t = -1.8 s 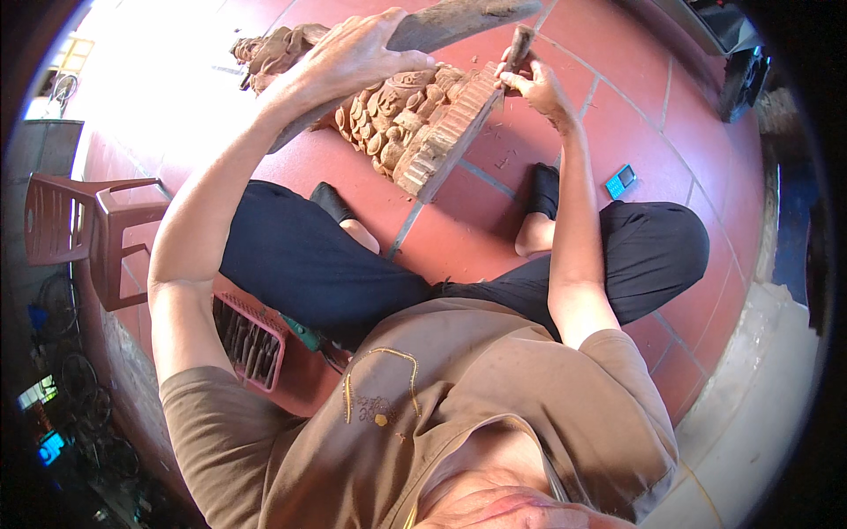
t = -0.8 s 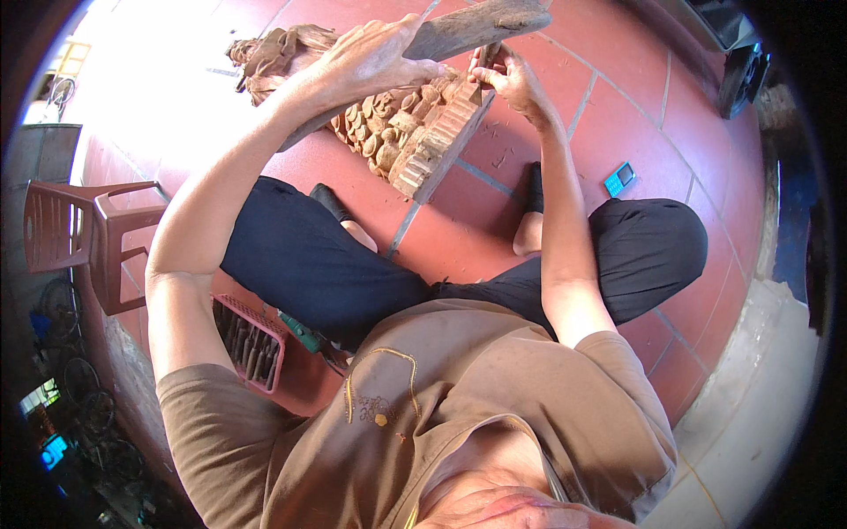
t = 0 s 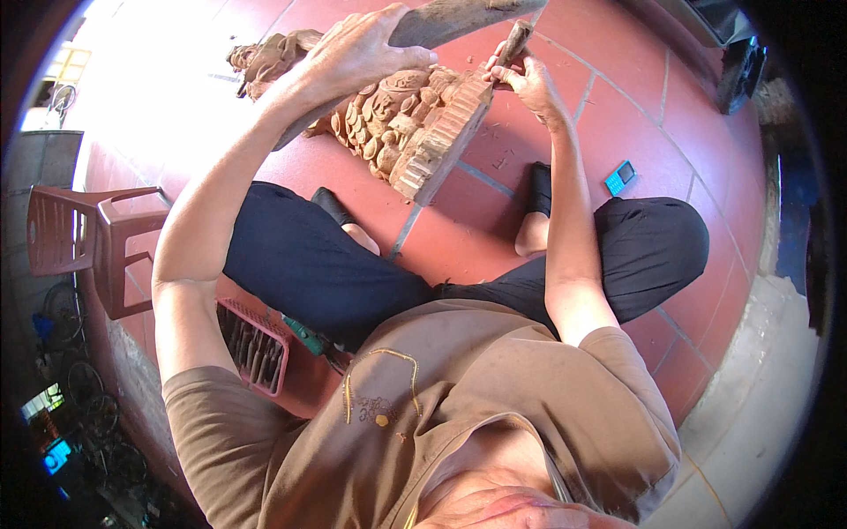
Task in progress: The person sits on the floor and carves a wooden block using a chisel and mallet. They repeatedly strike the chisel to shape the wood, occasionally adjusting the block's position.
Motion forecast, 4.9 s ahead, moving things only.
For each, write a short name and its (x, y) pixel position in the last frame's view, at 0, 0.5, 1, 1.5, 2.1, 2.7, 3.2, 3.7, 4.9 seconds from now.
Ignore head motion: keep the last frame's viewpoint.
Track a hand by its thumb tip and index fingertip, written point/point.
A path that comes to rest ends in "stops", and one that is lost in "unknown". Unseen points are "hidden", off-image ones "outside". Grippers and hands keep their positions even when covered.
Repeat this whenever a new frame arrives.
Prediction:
long wooden mallet stick: (389, 45) (379, 32) (378, 30) (384, 33) (399, 54) (395, 45) (383, 32) (380, 34) (367, 32)
wooden-handled chisel: (508, 54) (493, 59) (491, 59) (500, 60) (483, 65) (484, 57) (475, 54) (472, 53) (461, 56)
left hand: (435, 57)/(406, 24) (452, 44)/(423, 1) (453, 25)/outside (447, 46)/(418, 5) (437, 70)/(415, 17) (432, 58)/(403, 15) (434, 47)/(402, 10) (432, 51)/(404, 9) (421, 45)/(398, 6)
right hand: (490, 67)/(492, 55) (479, 74)/(478, 61) (477, 77)/(477, 64) (483, 71)/(484, 58) (472, 76)/(470, 61) (469, 72)/(470, 63) (463, 71)/(461, 61) (460, 72)/(459, 60) (450, 71)/(449, 62)

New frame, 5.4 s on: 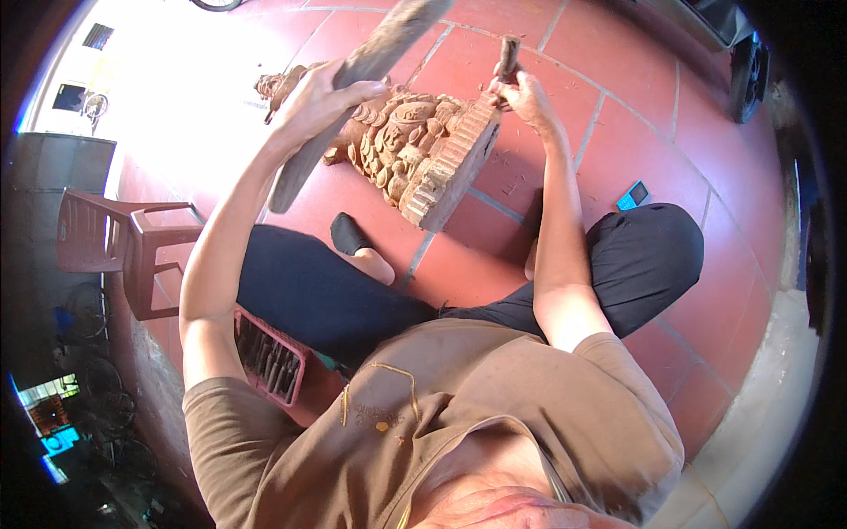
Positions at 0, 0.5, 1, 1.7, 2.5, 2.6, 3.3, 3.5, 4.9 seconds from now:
long wooden mallet stick: (347, 90) (393, 172) (430, 206) (425, 208) (423, 206) (423, 206) (424, 205) (425, 205) (371, 84)
wooden-handled chisel: (506, 70) (450, 25) (477, 49) (480, 73) (475, 73) (475, 73) (481, 75) (482, 75) (468, 76)
left hand: (383, 84)/(365, 75) (413, 157)/(406, 165) (449, 206)/(438, 205) (444, 211)/(436, 208) (443, 210)/(436, 208) (444, 209)/(436, 208) (444, 209)/(436, 208) (445, 209)/(436, 209) (402, 90)/(385, 75)
right hand: (493, 83)/(494, 73) (442, 6)/(444, 4) (467, 59)/(466, 57) (468, 81)/(468, 75) (465, 88)/(468, 83) (465, 88)/(468, 83) (469, 91)/(472, 87) (469, 93)/(472, 88) (461, 100)/(466, 92)

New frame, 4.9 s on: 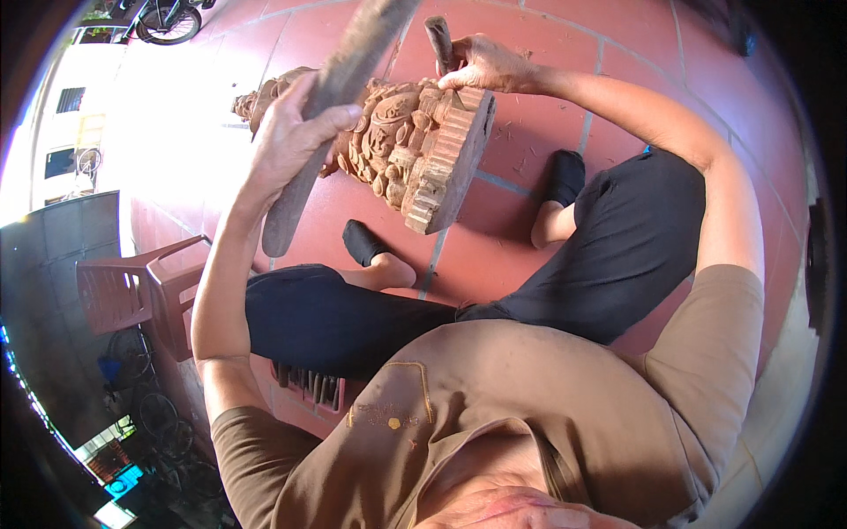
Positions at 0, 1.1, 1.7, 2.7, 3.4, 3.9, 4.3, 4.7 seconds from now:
long wooden mallet stick: (328, 106) (317, 110) (311, 104) (309, 109) (334, 108) (320, 113) (320, 107) (299, 104)
left hand: (363, 107)/(344, 87) (359, 96)/(343, 79) (359, 95)/(340, 71) (359, 95)/(339, 70) (375, 109)/(339, 80) (361, 110)/(340, 85) (365, 107)/(333, 77) (353, 95)/(328, 85)

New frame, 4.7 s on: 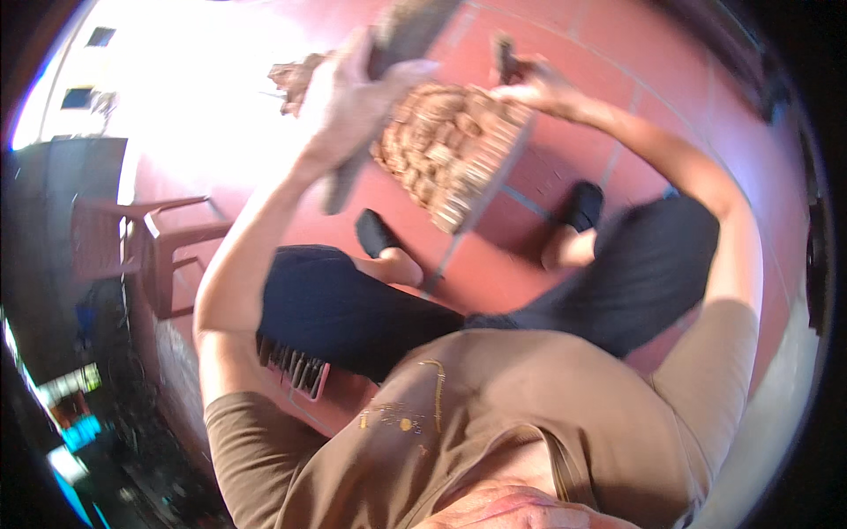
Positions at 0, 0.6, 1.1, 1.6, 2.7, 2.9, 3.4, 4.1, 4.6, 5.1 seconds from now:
long wooden mallet stick: (376, 71) (419, 58) (425, 59) (396, 88) (408, 85) (396, 61) (398, 80) (400, 68) (393, 91) (464, 145)
left hand: (439, 78)/(406, 62) (466, 77)/(414, 70) (468, 79)/(416, 69) (439, 95)/(405, 83) (456, 93)/(421, 73) (451, 63)/(420, 46) (449, 84)/(420, 71) (455, 72)/(420, 56) (429, 86)/(406, 81) (486, 160)/(452, 144)

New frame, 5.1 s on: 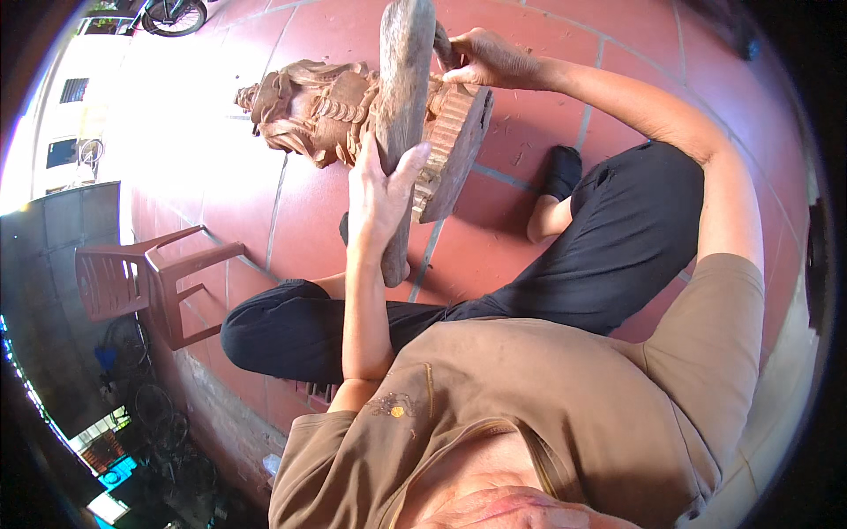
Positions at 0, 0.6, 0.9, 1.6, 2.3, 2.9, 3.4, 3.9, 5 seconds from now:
long wooden mallet stick: (398, 139) (400, 138) (353, 138) (407, 138) (343, 139) (389, 135) (377, 141) (387, 136) (359, 132)
wooden-handled chisel: (446, 56) (445, 66) (448, 63) (452, 60) (437, 52) (431, 51) (422, 71) (442, 47) (434, 47)
left hand: (422, 148)/(389, 141) (426, 150)/(401, 147) (396, 147)/(374, 140) (434, 150)/(406, 141) (383, 159)/(364, 150) (414, 146)/(389, 133) (400, 145)/(385, 141) (409, 145)/(396, 137) (389, 140)/(371, 134)
right hand: (446, 79)/(448, 67) (447, 86)/(447, 70) (453, 88)/(452, 72) (445, 81)/(444, 66) (436, 78)/(438, 65) (434, 76)/(433, 61) (432, 88)/(426, 72) (441, 69)/(443, 58) (434, 71)/(438, 59)

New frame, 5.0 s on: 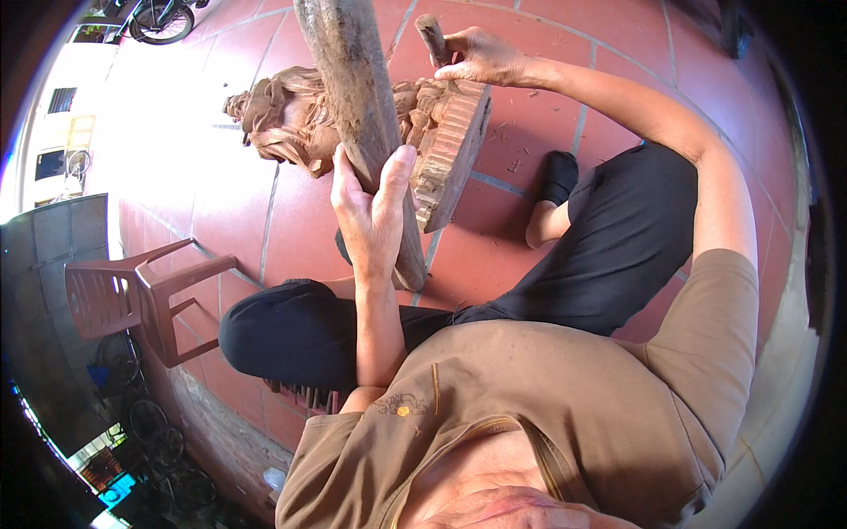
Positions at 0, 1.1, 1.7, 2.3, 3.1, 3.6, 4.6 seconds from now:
long wooden mallet stick: (371, 139) (357, 142) (359, 133) (392, 136) (371, 136) (380, 128) (373, 134)
wooden-handled chisel: (438, 52) (431, 66) (434, 64) (462, 43) (434, 53) (435, 54) (448, 49)
left hand: (403, 148)/(382, 141) (397, 155)/(372, 150) (406, 147)/(380, 142) (420, 149)/(400, 139) (407, 144)/(390, 137) (420, 137)/(391, 132) (409, 147)/(386, 139)
right hand: (438, 75)/(441, 64) (433, 88)/(432, 71) (437, 86)/(438, 71) (456, 68)/(461, 58) (437, 78)/(440, 61) (439, 78)/(439, 61) (447, 76)/(449, 62)

